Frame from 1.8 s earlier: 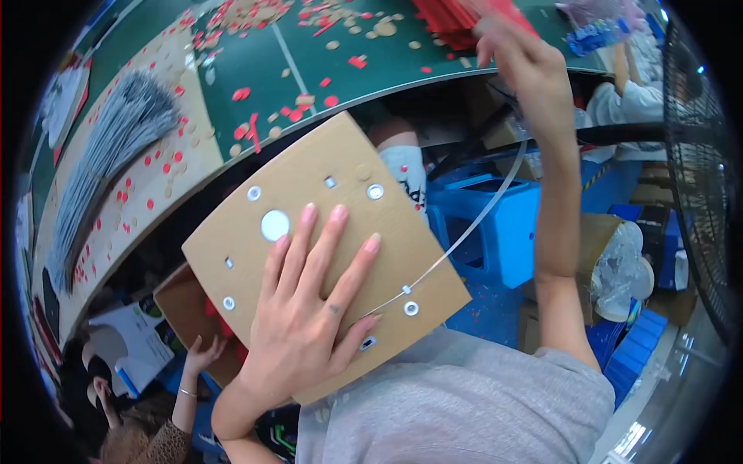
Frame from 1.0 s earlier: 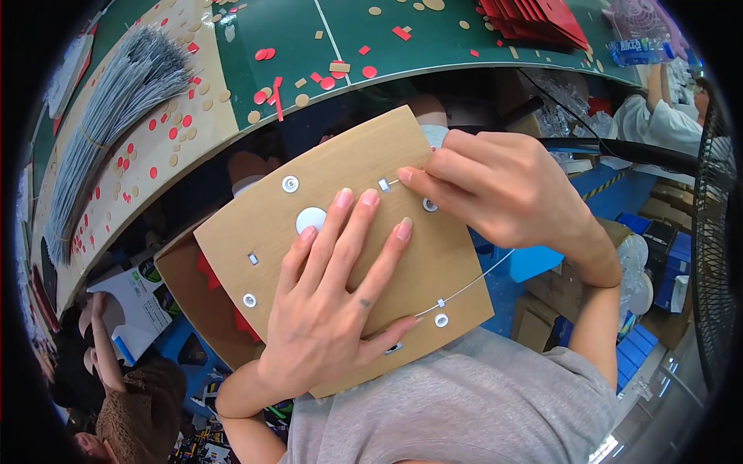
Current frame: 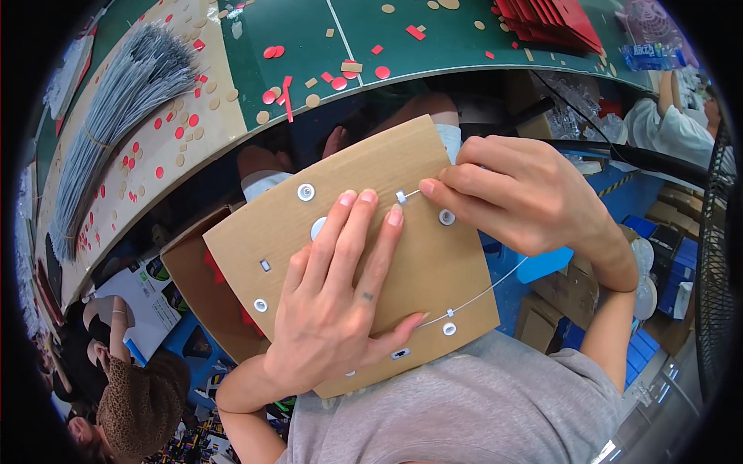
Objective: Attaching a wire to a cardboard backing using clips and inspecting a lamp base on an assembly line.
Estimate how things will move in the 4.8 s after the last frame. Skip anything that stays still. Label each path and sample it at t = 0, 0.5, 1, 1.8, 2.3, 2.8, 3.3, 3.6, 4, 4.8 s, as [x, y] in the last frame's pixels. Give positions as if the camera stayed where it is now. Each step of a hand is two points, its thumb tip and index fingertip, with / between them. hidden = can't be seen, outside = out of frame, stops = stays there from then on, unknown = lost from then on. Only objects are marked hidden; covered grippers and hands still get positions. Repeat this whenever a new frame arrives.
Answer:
square cardboard backing, brown and red: [354, 255] [364, 260] [364, 279] [362, 282] [364, 281] [366, 284] [364, 280] [364, 280] [364, 283] [374, 280]
thin silver wire: [517, 267] [530, 265] [539, 180] [495, 201] [474, 188] [473, 189] [476, 185] [475, 185] [480, 190] [469, 200]
left hand: [407, 314]/[391, 211] [416, 319]/[408, 220] [376, 238]/[382, 217] [275, 258]/[246, 222] [298, 271]/[245, 194] [302, 268]/[255, 192] [301, 263]/[253, 189] [299, 266]/[249, 188] [300, 269]/[248, 187] [303, 270]/[246, 184]
right hand: [468, 207]/[432, 179] [485, 209]/[454, 179] [445, 260]/[432, 243] [393, 256]/[334, 245] [412, 269]/[336, 243] [408, 265]/[332, 240] [402, 262]/[324, 239] [393, 240]/[329, 234] [391, 249]/[325, 238] [416, 261]/[347, 237]

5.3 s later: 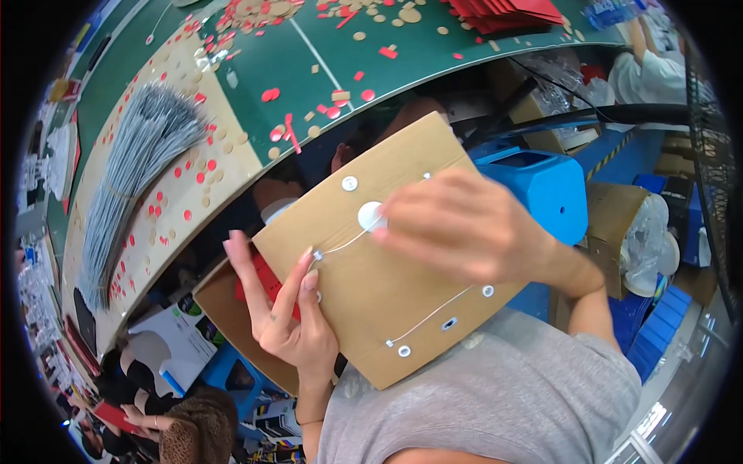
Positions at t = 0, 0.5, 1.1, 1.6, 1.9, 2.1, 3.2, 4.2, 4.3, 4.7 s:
square cardboard backing, brown and red: [389, 249] [406, 241] [405, 243] [409, 250] [403, 245] [401, 253] [395, 296] [393, 282] stops
thin silver wire: [348, 244] [445, 171] [442, 180] [436, 188] [431, 187] [426, 193] [441, 349] [446, 341] stops
left hand: [301, 273]/[299, 249] [290, 271]/[290, 266] [275, 267]/[275, 256] [273, 305]/[274, 281] [258, 311]/[260, 283] [252, 308]/[268, 284] [326, 274]/[317, 274] [344, 257]/[338, 261] [346, 256]/[340, 261] [344, 264]/[340, 255]
right hand: [423, 245]/[390, 227] [489, 227]/[496, 193] [469, 246]/[472, 208] [473, 246]/[465, 220] [461, 256]/[458, 219] [469, 265]/[471, 211] [390, 230]/[353, 236] [383, 238]/[366, 233] [382, 239]/[363, 235] [389, 243]/[362, 245]

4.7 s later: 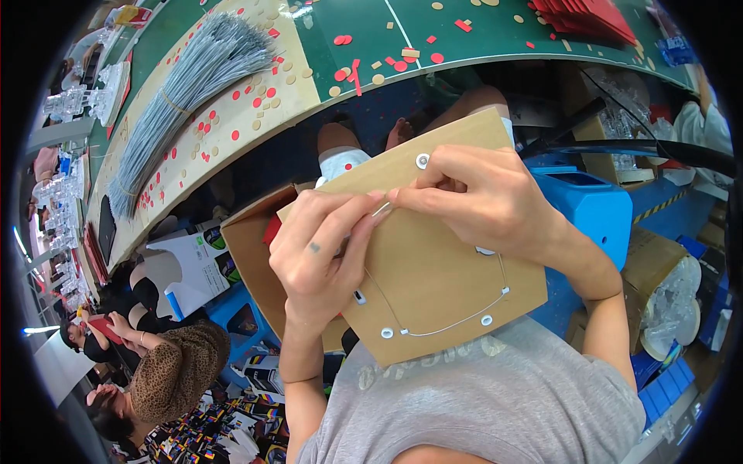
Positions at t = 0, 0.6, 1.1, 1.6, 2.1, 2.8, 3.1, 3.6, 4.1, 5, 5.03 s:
square cardboard backing, brown and red: [424, 244] [431, 237] [430, 238] [434, 227] [434, 228] [438, 221] [440, 223] [438, 219] [444, 213] hidden hidden
thin silver wire: [462, 321] [465, 322] [471, 325] [477, 311] [480, 306] [479, 304] [480, 302] [479, 296] [487, 301] hidden hidden
left hand: [375, 212]/[373, 198] [370, 221]/[384, 199] [380, 233]/[373, 214] [415, 218]/[408, 204] [424, 216]/[415, 205] [391, 208]/[418, 173] [402, 214]/[424, 177] [414, 209]/[412, 171] [416, 206]/[431, 169] [185, 136]/[208, 127] [193, 128]/[217, 124]
right hand: [426, 202]/[398, 193] [416, 203]/[408, 194] [412, 205]/[410, 196] [424, 190]/[425, 182] [427, 183]/[422, 179] [430, 187]/[437, 172] [441, 178]/[444, 160] [445, 168]/[461, 124] [494, 180]/[485, 169] unknown

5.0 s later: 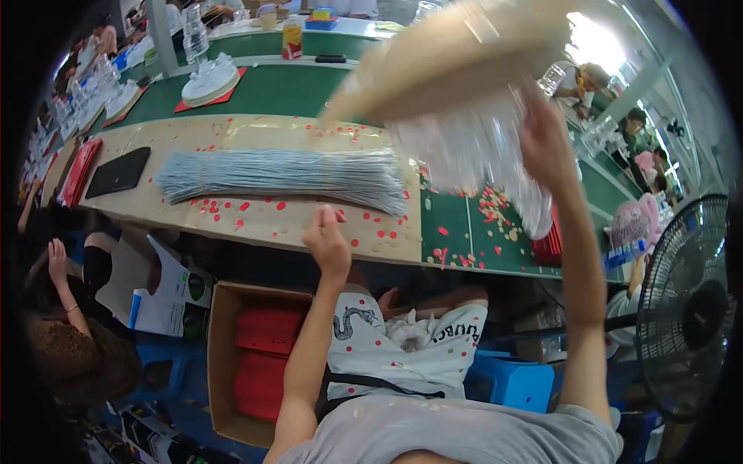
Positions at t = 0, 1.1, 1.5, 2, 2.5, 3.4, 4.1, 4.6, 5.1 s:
square cardboard backing, brown and red: [453, 58] [287, 99] stops
clear lamp with round white base: [476, 151] [293, 78] stops
clear lamp with round white base: [401, 96] [401, 96] [400, 89] [397, 55] [268, 249] [404, 323] [431, 319] [413, 321] [405, 315]
left hand: [327, 207]/[341, 219] [368, 231]/[365, 234] [366, 228]/[364, 231] [316, 205]/[342, 204] [311, 287]/[303, 261] [380, 308]/[404, 300] [345, 347]/[328, 321] [419, 374]/[419, 384] [413, 362]/[417, 383]
right hand: [517, 121]/[521, 84] [289, 48]/[287, 46] outside outside [494, 319]/[516, 273] [527, 323]/[528, 310] [458, 381]/[446, 349] [461, 389]/[444, 369] [551, 230]/[561, 224]

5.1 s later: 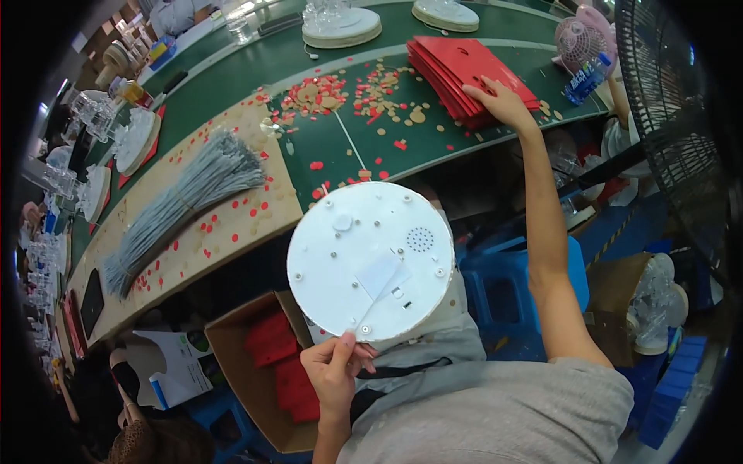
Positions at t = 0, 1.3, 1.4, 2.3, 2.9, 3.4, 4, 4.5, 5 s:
square cardboard backing, brown and red: [476, 72] [370, 270] [369, 271] [368, 281] [365, 285] [367, 282] [372, 289] [368, 294] [382, 293]
thin silver wire: hidden hidden hidden hidden hidden hidden hidden [278, 152] [574, 190]
left hand: [344, 334]/[366, 352] [309, 342]/[361, 340] [326, 338]/[352, 339] [335, 340]/[355, 360] [337, 334]/[327, 318] [337, 317]/[329, 266] [368, 330]/[390, 273] [373, 331]/[402, 285] [422, 366]/[426, 295]
right hand: [463, 87]/[479, 76] [452, 250]/[459, 213] [450, 253]/[459, 212] [458, 274]/[426, 252] [450, 277]/[420, 257] [428, 263]/[395, 236] [276, 178]/[270, 159] [307, 136]/[308, 138] [671, 281]/[668, 268]

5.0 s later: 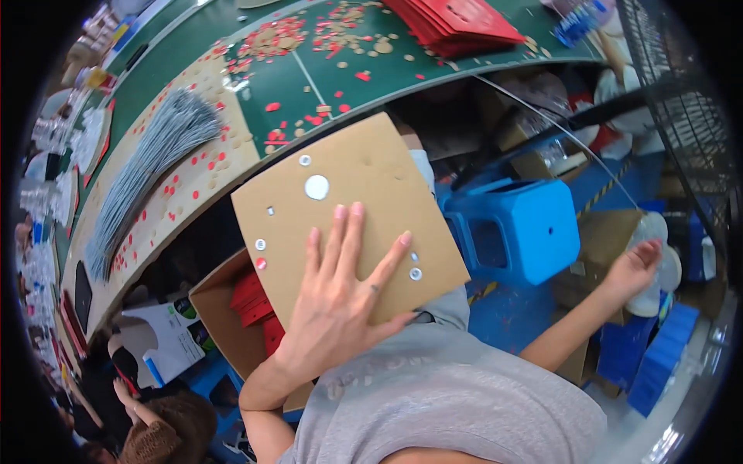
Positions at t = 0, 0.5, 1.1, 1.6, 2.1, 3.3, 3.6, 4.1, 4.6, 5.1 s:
square cardboard backing, brown and red: [348, 232] [349, 239] [355, 229] [353, 223] [351, 222] [346, 215] [341, 219] [345, 220] stops
thin silver wire: [569, 133] [434, 244] [531, 198] [538, 213] [520, 195] [433, 220] [445, 199] [433, 201] [439, 197] [446, 199]
left hand: [401, 315]/[400, 234] [388, 311]/[399, 259] [397, 316]/[410, 262] [398, 314]/[409, 261] [397, 308]/[407, 256] [323, 277]/[312, 274] [344, 307]/[316, 270] [367, 314]/[332, 286] stops
right hand: [671, 247]/[668, 232] [459, 240]/[445, 231] [457, 254]/[432, 244] [463, 266]/[429, 238] [459, 257]/[431, 236] [426, 249]/[408, 204] [378, 251]/[343, 247] [406, 274]/[345, 254] [406, 270]/[340, 254] [395, 273]/[344, 256]

